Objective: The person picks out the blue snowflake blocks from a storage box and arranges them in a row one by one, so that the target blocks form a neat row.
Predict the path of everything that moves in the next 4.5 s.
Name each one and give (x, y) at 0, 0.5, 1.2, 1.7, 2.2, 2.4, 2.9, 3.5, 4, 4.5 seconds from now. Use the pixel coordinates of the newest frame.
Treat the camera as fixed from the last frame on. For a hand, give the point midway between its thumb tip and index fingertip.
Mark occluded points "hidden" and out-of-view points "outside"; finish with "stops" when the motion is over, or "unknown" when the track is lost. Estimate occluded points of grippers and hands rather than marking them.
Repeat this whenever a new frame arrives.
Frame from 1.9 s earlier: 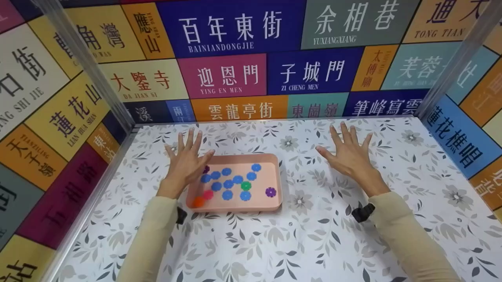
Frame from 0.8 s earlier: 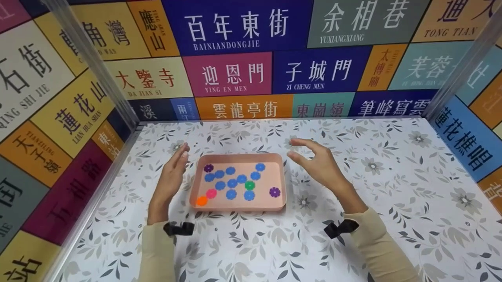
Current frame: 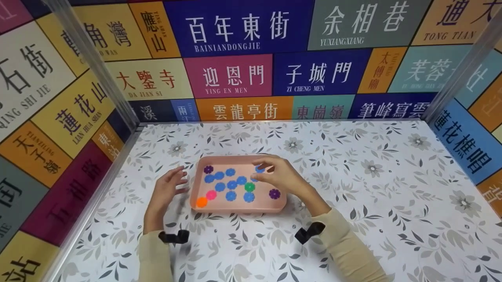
blue snowflake block: (249, 197) (249, 197) (249, 197) (248, 197) (248, 197) (249, 198) (250, 197) (256, 186) (281, 171) (298, 164)
left hand: (188, 165) (198, 175) (199, 180) stops
right hand: (257, 166) (254, 180) (253, 190) (253, 194) (254, 195) (254, 196) (255, 194) (263, 184) (286, 168) (304, 162)

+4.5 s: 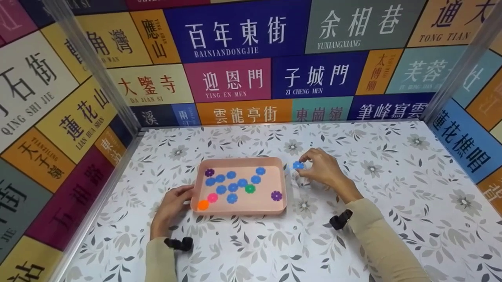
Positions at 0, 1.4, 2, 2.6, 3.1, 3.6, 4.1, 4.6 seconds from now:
right hand: (304, 163) (307, 160) (291, 160) (262, 173) (245, 183) (237, 191) (236, 194) (236, 196)

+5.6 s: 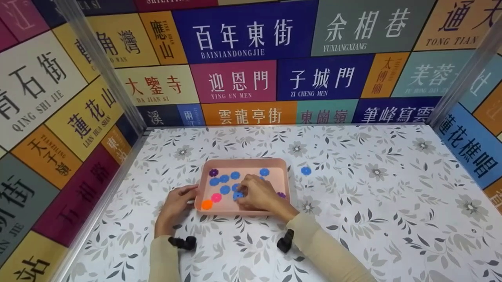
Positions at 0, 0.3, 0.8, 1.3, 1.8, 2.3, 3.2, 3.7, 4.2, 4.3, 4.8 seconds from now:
blue snowflake block: (238, 196) (243, 191) (259, 182) (278, 171) (303, 164) (316, 167) (317, 170) stops
right hand: (242, 193) (248, 189) (263, 180) (283, 170) (309, 161) (321, 165) (322, 167) (312, 154) (290, 158) (287, 159) (272, 162)

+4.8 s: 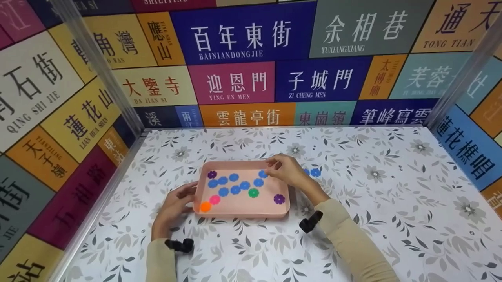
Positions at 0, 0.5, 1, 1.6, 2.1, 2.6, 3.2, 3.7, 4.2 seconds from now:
blue snowflake block: (263, 174) (263, 174) (263, 174) (263, 174) (263, 176) (264, 176) (263, 176) (267, 168) (284, 164)
right hand: (270, 163) (269, 165) (268, 167) (268, 169) (269, 172) (269, 173) (268, 173) (273, 166) (291, 162)

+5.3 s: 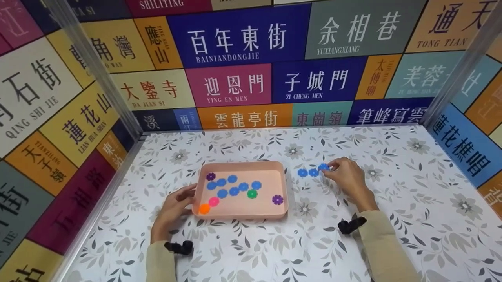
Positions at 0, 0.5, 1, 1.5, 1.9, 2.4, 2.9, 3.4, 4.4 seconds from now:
right hand: (330, 166) (332, 169) (330, 166) (309, 158) (288, 169) (271, 175) (263, 177) (261, 180) (261, 183)

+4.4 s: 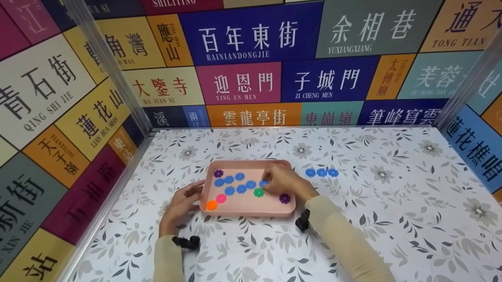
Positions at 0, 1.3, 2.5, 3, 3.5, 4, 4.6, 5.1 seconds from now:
blue snowflake block: (264, 184) (282, 172) (335, 164) (343, 169) (345, 171) stops
right hand: (268, 182) (287, 170) (339, 160) (348, 166) (349, 168) (349, 164) (328, 149) (292, 161)

